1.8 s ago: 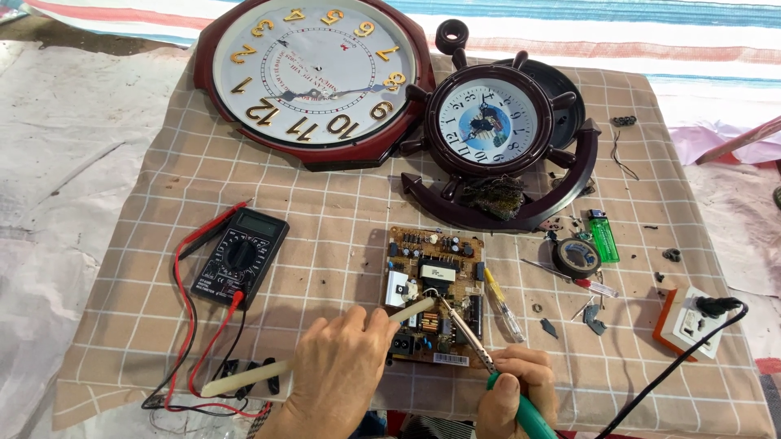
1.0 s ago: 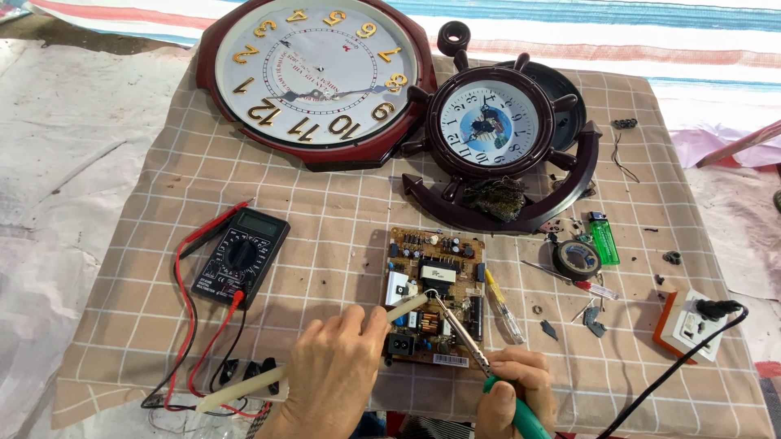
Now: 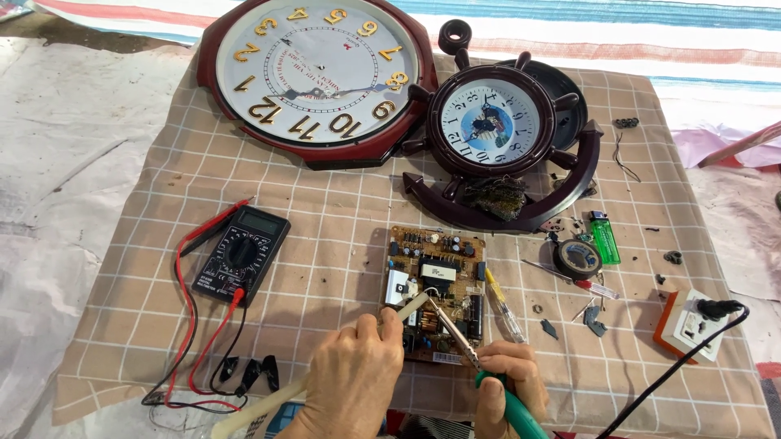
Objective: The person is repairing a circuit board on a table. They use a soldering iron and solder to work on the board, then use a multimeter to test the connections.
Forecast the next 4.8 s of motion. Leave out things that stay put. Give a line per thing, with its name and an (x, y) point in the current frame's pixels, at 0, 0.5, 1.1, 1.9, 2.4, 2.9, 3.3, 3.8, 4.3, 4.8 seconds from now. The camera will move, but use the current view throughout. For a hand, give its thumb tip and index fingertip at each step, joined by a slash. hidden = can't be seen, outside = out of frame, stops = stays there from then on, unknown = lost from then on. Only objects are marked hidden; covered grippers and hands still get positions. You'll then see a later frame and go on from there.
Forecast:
long pale glue stick: (322, 371) (318, 348) (315, 267) (349, 218) (359, 209) (366, 208) (365, 210) (362, 210) (364, 206) (367, 203)
green-handled soldering iron: (487, 379) (495, 381) (503, 381) (506, 380) (499, 377) (493, 370) (493, 371) (499, 365) stops
left hand: (363, 341)/(382, 305) (361, 315)/(370, 299) (335, 273)/(340, 253) (392, 249)/(378, 226) (402, 252)/(388, 229) (405, 251)/(390, 230) (407, 251)/(391, 230) (396, 247)/(382, 228) stops
right hand: (492, 372)/(482, 368) (508, 371)/(497, 366) (528, 373)/(511, 369) (531, 372)/(511, 368) (516, 368)/(501, 360) (506, 362)/(496, 353) (505, 361)/(495, 359) (520, 351)/(504, 355) stops

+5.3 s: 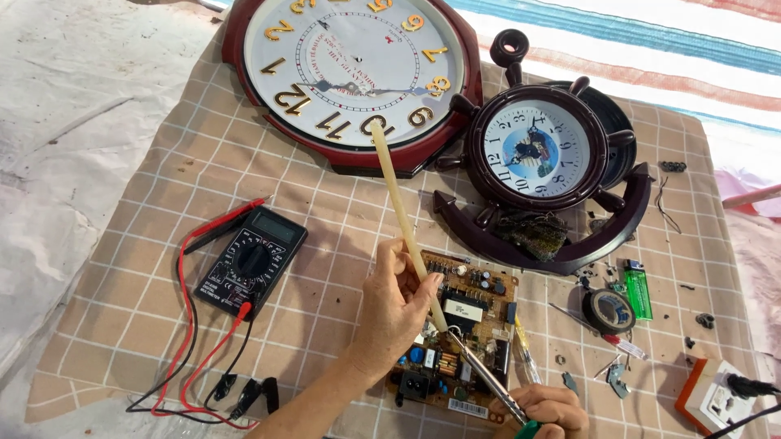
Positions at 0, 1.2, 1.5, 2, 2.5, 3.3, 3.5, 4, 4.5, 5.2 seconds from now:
green-handled soldering iron: (528, 428) (521, 421) (531, 424) (534, 422) (533, 422) (531, 419) (532, 419) stops
right hand: (554, 418)/(531, 422) (544, 405)/(532, 400) (558, 404)/(541, 408) (561, 401)/(546, 402) (565, 402)/(542, 403) (555, 402)/(541, 400) (555, 398)/(539, 402) (574, 399)/(553, 404) (572, 398)/(547, 400) (572, 397)/(543, 401)

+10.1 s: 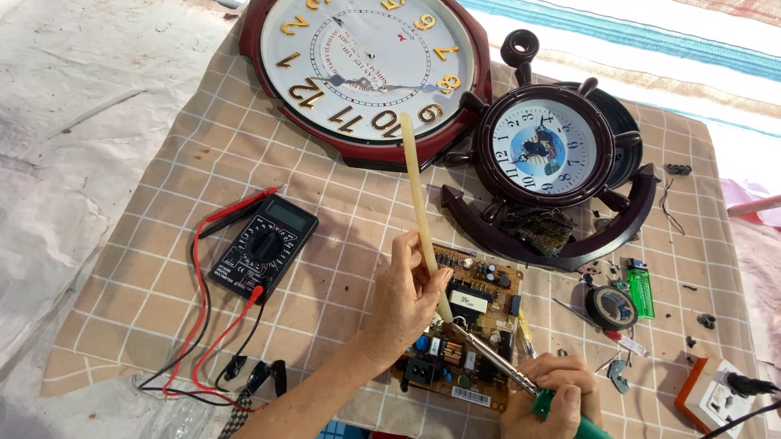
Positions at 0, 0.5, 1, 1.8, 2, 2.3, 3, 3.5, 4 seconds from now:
long pale glue stick: (422, 218) (421, 221) (400, 208) stops
green-handled soldering iron: (544, 401) (546, 417) outside (673, 373) (675, 368) (663, 361) (650, 376) (647, 379) (658, 381)
left hand: (452, 268)/(431, 243) (450, 268)/(431, 239) (418, 239)/(409, 223) (406, 232)/(401, 207) (373, 230)/(364, 208) (225, 288)/(213, 265) (243, 328)/(232, 328) (202, 288)/(191, 268) (226, 240)/(215, 221)
right hand: (576, 379)/(548, 385) (558, 383)/(539, 391) (660, 432)/(632, 422) (717, 385)/(683, 359) (717, 385)/(670, 349) (703, 366)/(642, 328) (706, 401)/(649, 344) (669, 407)/(647, 353) (677, 405)/(667, 393)

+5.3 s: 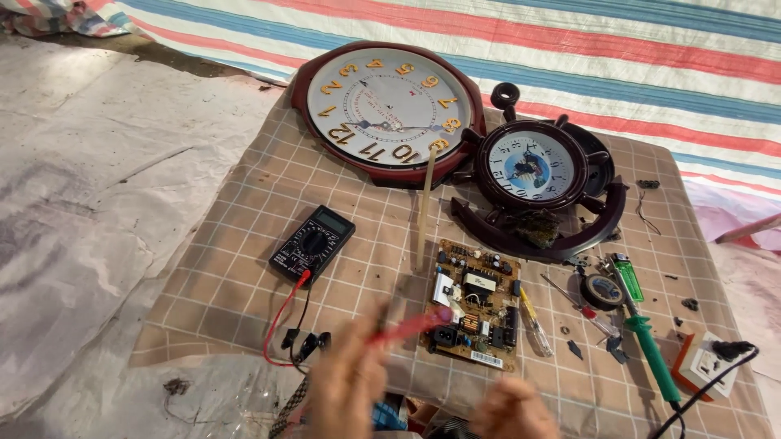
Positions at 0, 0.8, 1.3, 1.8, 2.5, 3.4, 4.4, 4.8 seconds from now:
red and black test probes: (403, 332) (473, 399) (463, 400) (446, 407) (300, 318) (498, 398) (547, 372) (543, 349)
left hand: (372, 346)/(383, 301) (476, 422)/(491, 397) (476, 419)/(482, 401) (451, 405)/(452, 401) (282, 322)/(287, 300) (497, 389)/(494, 381) (434, 374)/(435, 362) (300, 294)/(294, 282)
right hand: (501, 379)/(515, 398) (474, 434)/(464, 424) unknown

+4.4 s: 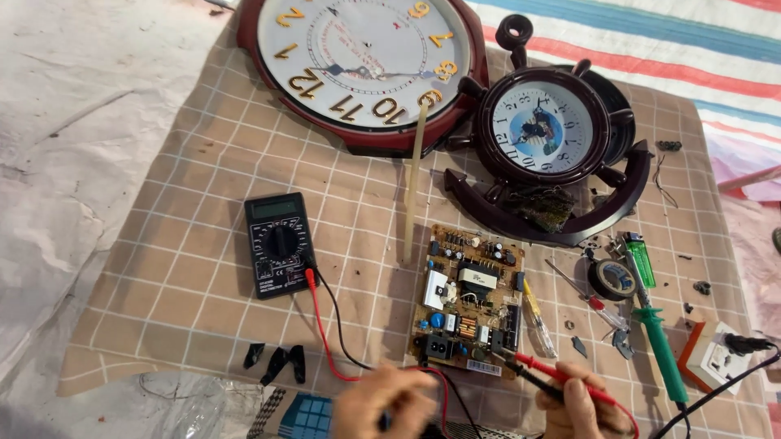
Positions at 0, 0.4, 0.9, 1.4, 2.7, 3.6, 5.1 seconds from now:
red and black test probes: (549, 378) (546, 354) (554, 354) (568, 371) (543, 369) (532, 376) hidden
left hand: (426, 401)/(428, 386) (264, 308)/(256, 294) (384, 312)/(384, 288) (429, 291)/(423, 245) (429, 299)/(422, 251) (432, 295)/(422, 246) (262, 257)/(234, 224)
right hand: (574, 384)/(563, 367) (566, 350)/(563, 339) (583, 356)/(577, 350) (607, 374)/(595, 371) (571, 358)/(561, 359) (531, 362)/(530, 362) unknown

